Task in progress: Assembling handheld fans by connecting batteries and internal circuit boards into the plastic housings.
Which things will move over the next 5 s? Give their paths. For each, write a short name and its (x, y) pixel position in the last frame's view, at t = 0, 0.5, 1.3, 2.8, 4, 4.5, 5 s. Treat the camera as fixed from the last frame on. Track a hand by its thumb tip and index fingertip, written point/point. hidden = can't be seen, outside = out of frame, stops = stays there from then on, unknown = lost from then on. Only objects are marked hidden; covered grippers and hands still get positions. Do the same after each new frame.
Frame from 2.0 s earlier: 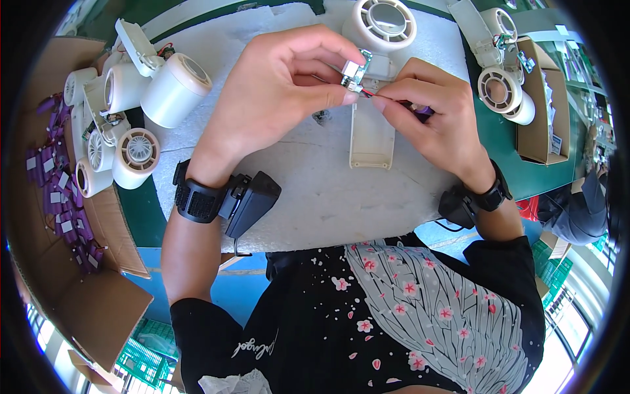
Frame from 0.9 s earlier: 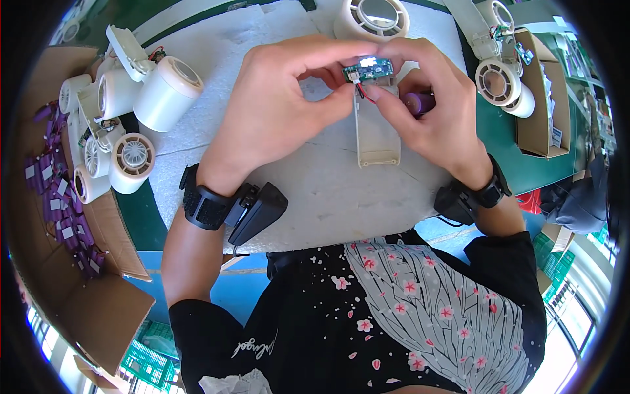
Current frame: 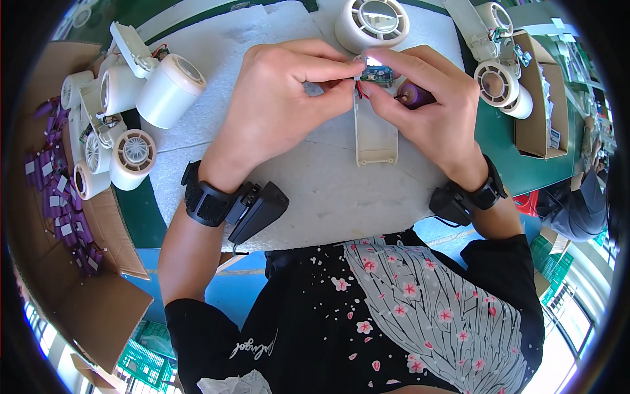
white handheld fan housing: (374, 51) (372, 52) (367, 62) (370, 58) (341, 51) stops
purple battery pack: (415, 95) (409, 93) (418, 94) (420, 90) (383, 93) stops
small green circuit board: (374, 72) (368, 66) (369, 78) (375, 86) (338, 70) (333, 70) (339, 68)
left hand: (338, 85)/(359, 67) (358, 90)/(363, 55) (345, 98)/(369, 59) (352, 87)/(374, 63) (323, 85)/(346, 58) (316, 84)/(337, 57) (324, 81)/(345, 54)
right hand: (370, 87)/(369, 49) (367, 76)/(374, 53) (376, 86)/(379, 71) (378, 83)/(390, 71) (408, 107)/(406, 94) (406, 110)/(411, 106) (410, 104)/(418, 100)

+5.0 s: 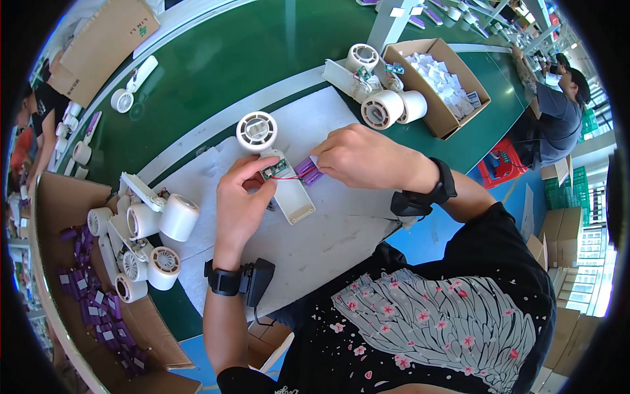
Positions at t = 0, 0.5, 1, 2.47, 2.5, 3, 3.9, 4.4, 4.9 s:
white handheld fan housing: (271, 159) (272, 159) (270, 157) (263, 155) (263, 156) (261, 157) (250, 157) (251, 158) (246, 163)
purple battery pack: (309, 171) (312, 169) (321, 163) (310, 195) (308, 197) (294, 200) (287, 195) (282, 192) (270, 192)
left hand: (270, 182)/(275, 158) (273, 184)/(279, 158) (275, 182)/(280, 156) (276, 182)/(280, 159) (276, 183)/(280, 159) (271, 181)/(278, 159) (276, 183)/(281, 160) (277, 185)/(281, 162) (289, 199)/(283, 163)
right hand: (332, 168)/(336, 162) (332, 163)/(330, 157) (415, 69)/(412, 55) (343, 221)/(289, 175) (339, 222)/(289, 175) (318, 220)/(288, 187) (320, 223)/(316, 200) (316, 219)/(317, 199) (312, 215)/(294, 184)

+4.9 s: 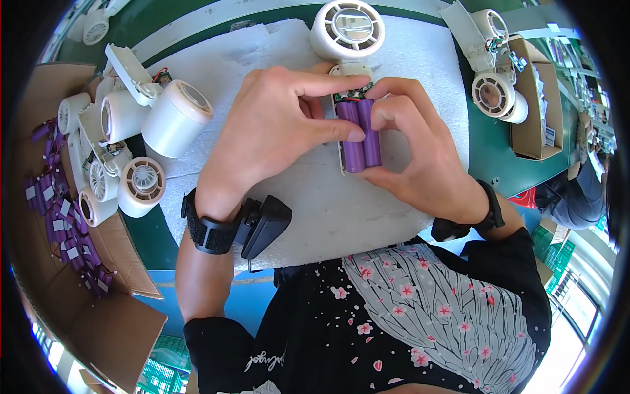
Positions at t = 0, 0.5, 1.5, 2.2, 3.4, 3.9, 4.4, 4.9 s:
white handheld fan housing: (351, 74) (358, 83) (348, 102) hidden hidden hidden hidden hidden
purple battery pack: (358, 135) (361, 142) (368, 171) outside stops
small green circuit board: (352, 94) (351, 94) (368, 102) hidden hidden hidden hidden hidden
white handheld fan housing: hidden hidden hidden hidden outside (201, 62) stops
white handheld fan housing: (102, 19) (102, 19) (102, 19) (102, 19) (102, 19) (102, 19) outside (396, 77)
left hand: (348, 135)/(359, 84) (348, 131)/(351, 85) (367, 133)/(378, 85) (330, 72)/(329, 47) (369, 108)/(373, 101) (387, 135)/(391, 127) (382, 113)/(384, 108) (295, 374)/(272, 297)
right hand: (366, 165)/(374, 124) (362, 167)/(351, 94) (378, 122)/(379, 107) outside outside outside/(199, 16) outside (417, 122)/(416, 102)

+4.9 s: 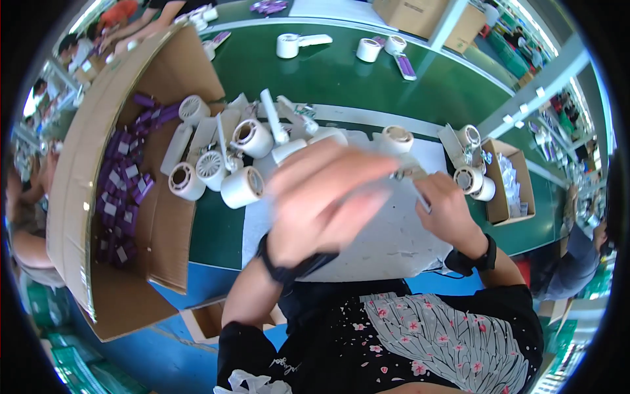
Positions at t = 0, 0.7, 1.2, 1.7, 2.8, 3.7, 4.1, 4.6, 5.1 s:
white handheld fan housing: (408, 165) (380, 177) (380, 177) (380, 177) (380, 177) (380, 177) (369, 175) (385, 169) (391, 175)
white handheld fan housing: (298, 42) (298, 42) (316, 43) (353, 56) (432, 136) (435, 143) stops
purple battery pack: hidden hidden hidden hidden hidden hidden (404, 187) (398, 192) (410, 203)
small green circuit board: hidden (366, 193) (366, 193) (366, 193) (366, 193) (366, 193) (353, 189) (369, 184) (377, 191)
right hand: (419, 197)/(419, 183) (397, 156)/(387, 123) (334, 53)/(328, 32) (354, 55)/(355, 50) (439, 153)/(442, 131) (408, 189)/(394, 182) (388, 190)/(381, 179) (383, 192)/(381, 182) (388, 207)/(388, 196)

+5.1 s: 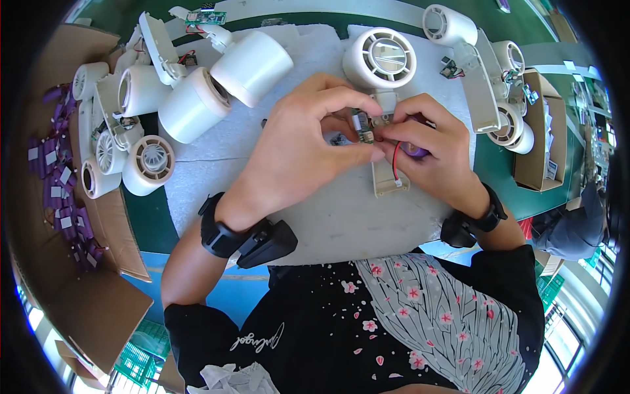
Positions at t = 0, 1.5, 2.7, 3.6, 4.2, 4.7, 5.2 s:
purple battery pack: (415, 145) (436, 139) (421, 147) (423, 145) (425, 147) (423, 156) (422, 140)
small green circuit board: (361, 125) (367, 110) (368, 115) (371, 116) (372, 114) (374, 124) (384, 124)
left hand: (367, 153)/(372, 115) (376, 141)/(371, 131) (356, 138)/(374, 105) (355, 142)/(375, 109) (356, 140)/(373, 106) (356, 147)/(379, 114) (354, 140)/(387, 113)
right hand: (380, 146)/(380, 131) (400, 129)/(392, 110) (382, 143)/(386, 135) (386, 142)/(394, 137) (387, 143)/(394, 140) (383, 153)/(386, 144) (387, 134)/(397, 100)

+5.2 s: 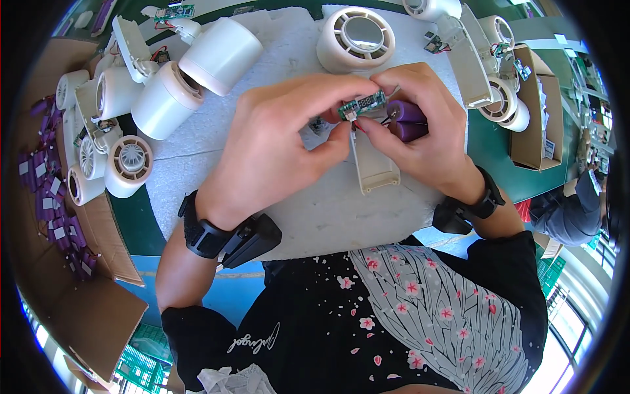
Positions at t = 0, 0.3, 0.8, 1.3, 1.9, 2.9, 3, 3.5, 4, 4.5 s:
white handheld fan housing: (364, 80) (364, 80) (364, 80) (364, 80) (362, 83) (357, 90) (357, 90) (359, 88) (353, 85) (342, 82)
purple battery pack: (407, 120) (408, 114) (411, 116) (414, 112) (421, 113) (412, 113) (412, 113) (415, 120) (414, 133) (414, 133)
small green circuit board: (362, 104) (365, 98) (369, 97) (371, 96) (367, 98) (356, 111) (355, 111) (365, 109) (354, 107) (346, 101)
left hand: (333, 125)/(366, 93) (335, 120)/(357, 85) (334, 117)/(355, 89) (335, 112)/(353, 86) (346, 129)/(358, 84) (341, 128)/(355, 95) (340, 128)/(357, 96) (339, 130)/(368, 101) (331, 127)/(360, 100) (324, 122)/(351, 92)
right hand: (369, 117)/(375, 78) (366, 118)/(374, 77) (366, 117)/(367, 74) (364, 114)/(365, 75) (379, 108)/(377, 81) (372, 115)/(365, 94) (371, 116)/(364, 95) (384, 135)/(369, 84) (400, 149)/(371, 78) (415, 163)/(383, 107)

